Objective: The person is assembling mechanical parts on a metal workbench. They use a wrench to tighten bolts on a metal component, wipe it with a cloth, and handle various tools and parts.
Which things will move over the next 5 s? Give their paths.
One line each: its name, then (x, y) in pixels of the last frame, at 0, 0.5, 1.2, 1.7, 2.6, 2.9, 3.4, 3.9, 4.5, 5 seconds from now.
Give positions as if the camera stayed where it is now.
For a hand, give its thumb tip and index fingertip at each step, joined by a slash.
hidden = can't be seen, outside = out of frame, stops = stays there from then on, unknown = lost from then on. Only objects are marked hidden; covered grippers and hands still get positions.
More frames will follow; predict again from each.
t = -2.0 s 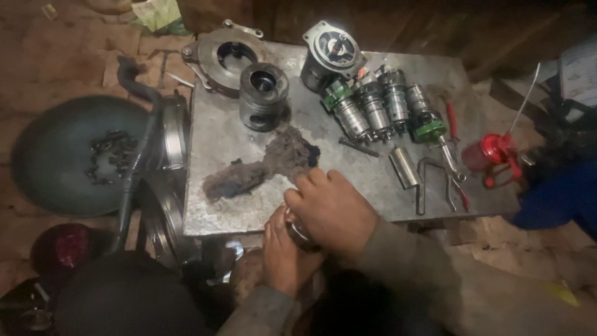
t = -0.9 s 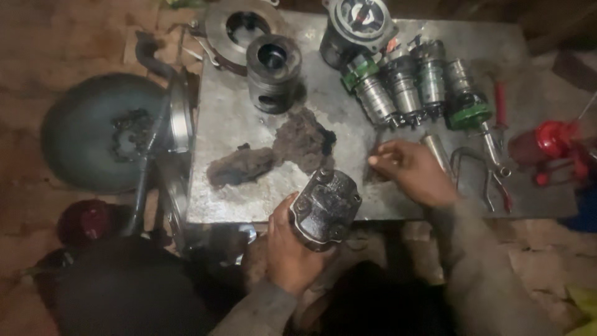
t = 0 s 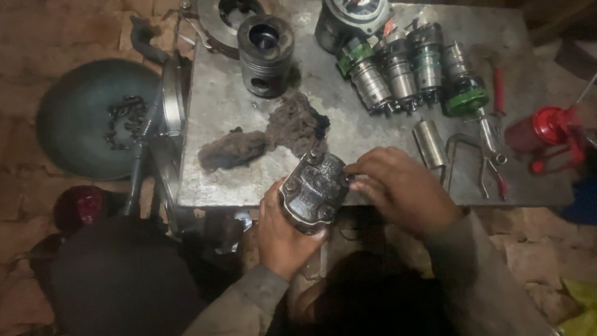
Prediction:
dark metal gear pump: (314, 191) (315, 194) (319, 190) (328, 191) (324, 189) (326, 191) (321, 194) (316, 194) (320, 190) (314, 191)
silver double ring wrench: (488, 133) (488, 133) (488, 133) (488, 133) (487, 125) (548, 102) (372, 173) (379, 185) (377, 175) (265, 258)
left hand: (324, 223)/(284, 178) (334, 233)/(281, 175) (304, 186)/(297, 173) (311, 187)/(299, 176) (300, 192)/(293, 181) (296, 195)/(298, 178) (298, 193)/(296, 180) (298, 196)/(297, 182) (300, 196)/(293, 186) (324, 226)/(283, 174)
right hand: (354, 186)/(351, 170) (351, 183)/(356, 167) (345, 182)/(358, 175) (349, 179)/(364, 174) (484, 139)/(505, 142) (522, 125)/(523, 137) (425, 179)/(413, 180) (430, 182)/(426, 193) (420, 164)/(426, 170) outside/(229, 325)

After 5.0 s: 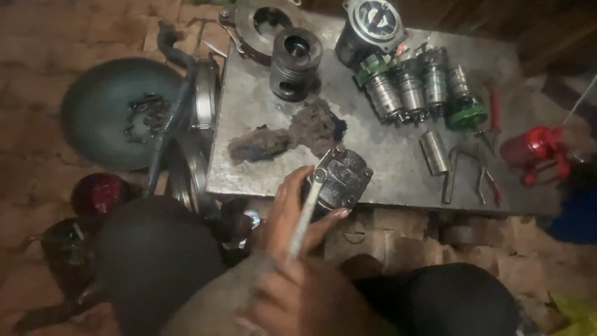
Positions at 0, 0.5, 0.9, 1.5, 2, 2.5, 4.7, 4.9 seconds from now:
dark metal gear pump: (339, 182) (336, 188) (338, 178) (338, 188) (322, 194) (330, 193) (334, 186) (340, 188)
silver double ring wrench: (299, 235) (321, 118) (388, 177) (461, 236) (411, 199) (427, 163) (375, 193) (332, 248)
left hand: (347, 214)/(310, 166) (340, 224)/(305, 175) (344, 216)/(322, 175) (345, 220)/(303, 165) (337, 218)/(317, 171) (344, 215)/(320, 168) (343, 224)/(306, 170) (326, 213)/(311, 169)
right hand: (268, 310)/(267, 292) (305, 51)/(315, 38) (445, 168)/(449, 164) (510, 221)/(495, 207) (322, 187)/(319, 163) (337, 185)/(335, 157) (449, 188)/(437, 177) (355, 242)/(361, 234)

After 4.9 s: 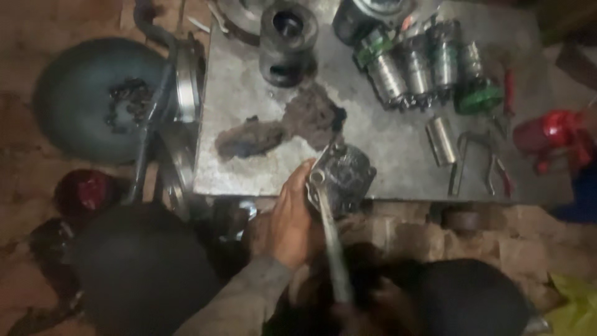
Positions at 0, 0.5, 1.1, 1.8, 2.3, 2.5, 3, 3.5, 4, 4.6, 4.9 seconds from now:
dark metal gear pump: (340, 179) (333, 175) (339, 178) (351, 185) (340, 166) (323, 169) (325, 172) (332, 165) (340, 162) (339, 148) (343, 151)
silver double ring wrench: (335, 252) (322, 97) (287, 234) (260, 199) (472, 214) (463, 205) (481, 200) (446, 183) (437, 187) (394, 140) (392, 159)
left hand: (325, 206)/(309, 160) (344, 208)/(305, 161) (350, 205)/(311, 161) (360, 196)/(320, 167) (349, 197)/(310, 143) (329, 176)/(305, 139) (338, 167)/(315, 120) (344, 155)/(361, 139) (331, 203)/(352, 127) (354, 186)/(358, 128) (345, 189)/(349, 125)
right hand: (359, 240)/(364, 229) (319, 25)/(306, 24) (219, 315)/(242, 297) (159, 218)/(185, 227) (557, 191)/(515, 226) (562, 172)/(526, 210) (572, 177)/(528, 206) (533, 157)/(489, 187) (521, 158)/(470, 189) (437, 82)/(421, 99) (443, 117)/(424, 128)

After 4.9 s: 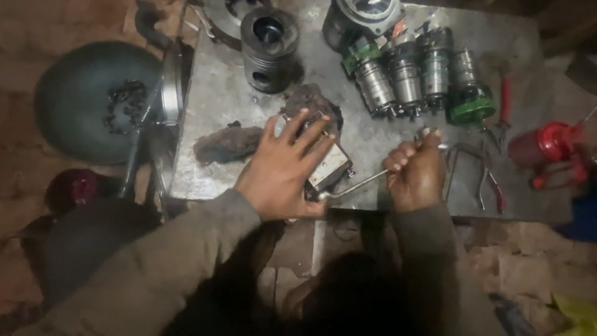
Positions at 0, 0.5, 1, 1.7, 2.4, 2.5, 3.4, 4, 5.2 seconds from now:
silver double ring wrench: (382, 173) (378, 175) (391, 181) (387, 177) (397, 167) (383, 179) (376, 226) (410, 174) (302, 254)
left hand: (322, 202)/(328, 136) (324, 210)/(328, 143) (318, 205)/(328, 146) (324, 200)/(333, 145) (324, 210)/(336, 150) (331, 200)/(338, 147) (329, 215)/(337, 153) (336, 211)/(339, 149) (329, 219)/(337, 155)
right hand: (438, 131)/(417, 142) (425, 132)/(403, 150) (414, 162)/(393, 171) (443, 137)/(414, 149) (435, 144)/(407, 148) (441, 142)/(411, 146) (317, 219)/(307, 207) (451, 158)/(415, 168) (383, 199)/(359, 205)

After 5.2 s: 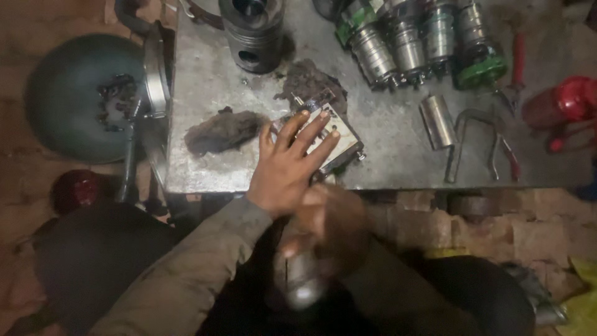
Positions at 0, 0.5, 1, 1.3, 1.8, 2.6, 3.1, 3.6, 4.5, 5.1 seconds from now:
silver double ring wrench: (306, 243) (405, 155) (397, 156) (392, 160) (405, 154) (393, 173) (424, 146) (447, 133) (374, 156) (371, 170)
left hand: (335, 203)/(338, 135) (338, 194)/(340, 134) (329, 191)/(340, 139) (336, 199)/(339, 134) (328, 190)/(338, 135) (339, 190)/(337, 132) (335, 186)/(339, 132) (342, 176)/(338, 132) stops
right hand: (388, 179)/(363, 187) (455, 120)/(425, 139) (443, 126)/(415, 140) (443, 120)/(417, 136) (440, 136)/(404, 150) (386, 163)/(376, 169) (477, 117)/(426, 142) (495, 111)/(448, 129) (369, 154)/(370, 158) (372, 146)/(356, 165)

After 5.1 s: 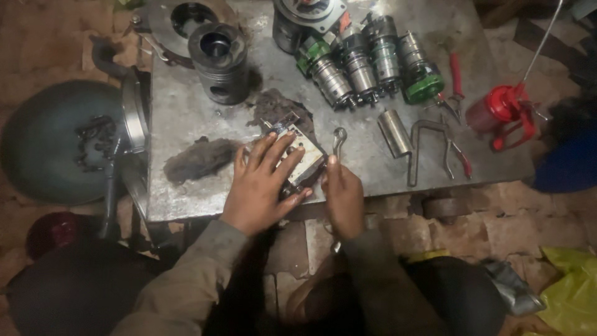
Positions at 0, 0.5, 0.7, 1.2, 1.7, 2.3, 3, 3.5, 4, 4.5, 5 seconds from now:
dark metal gear pump: (293, 159) (290, 159) (292, 159) (292, 158) (291, 159) (291, 158) (290, 153) (281, 152) (290, 150) (285, 151) (284, 150)
silver double ring wrench: (336, 182) (335, 175) (339, 178) (338, 175) (333, 176) (341, 179) (396, 140) (357, 174) (391, 150) (382, 160) hidden
left hand: (307, 192)/(300, 150) (305, 192)/(300, 148) (306, 193)/(300, 148) (306, 192)/(300, 149) (306, 194)/(300, 149) (307, 191)/(300, 148) (331, 197)/(313, 160) (323, 181)/(322, 153) (335, 183)/(325, 152) (324, 180)/(323, 153) (326, 186)/(326, 152)
right hand: (333, 160)/(322, 179) (329, 165)/(334, 171) (332, 161)/(327, 178) (330, 162)/(328, 175) (329, 162)/(327, 176) (331, 166)/(328, 182) (443, 120)/(408, 126) (347, 169)/(339, 168) (428, 112)/(404, 127) (393, 144)/(368, 156) (364, 156)/(345, 166)

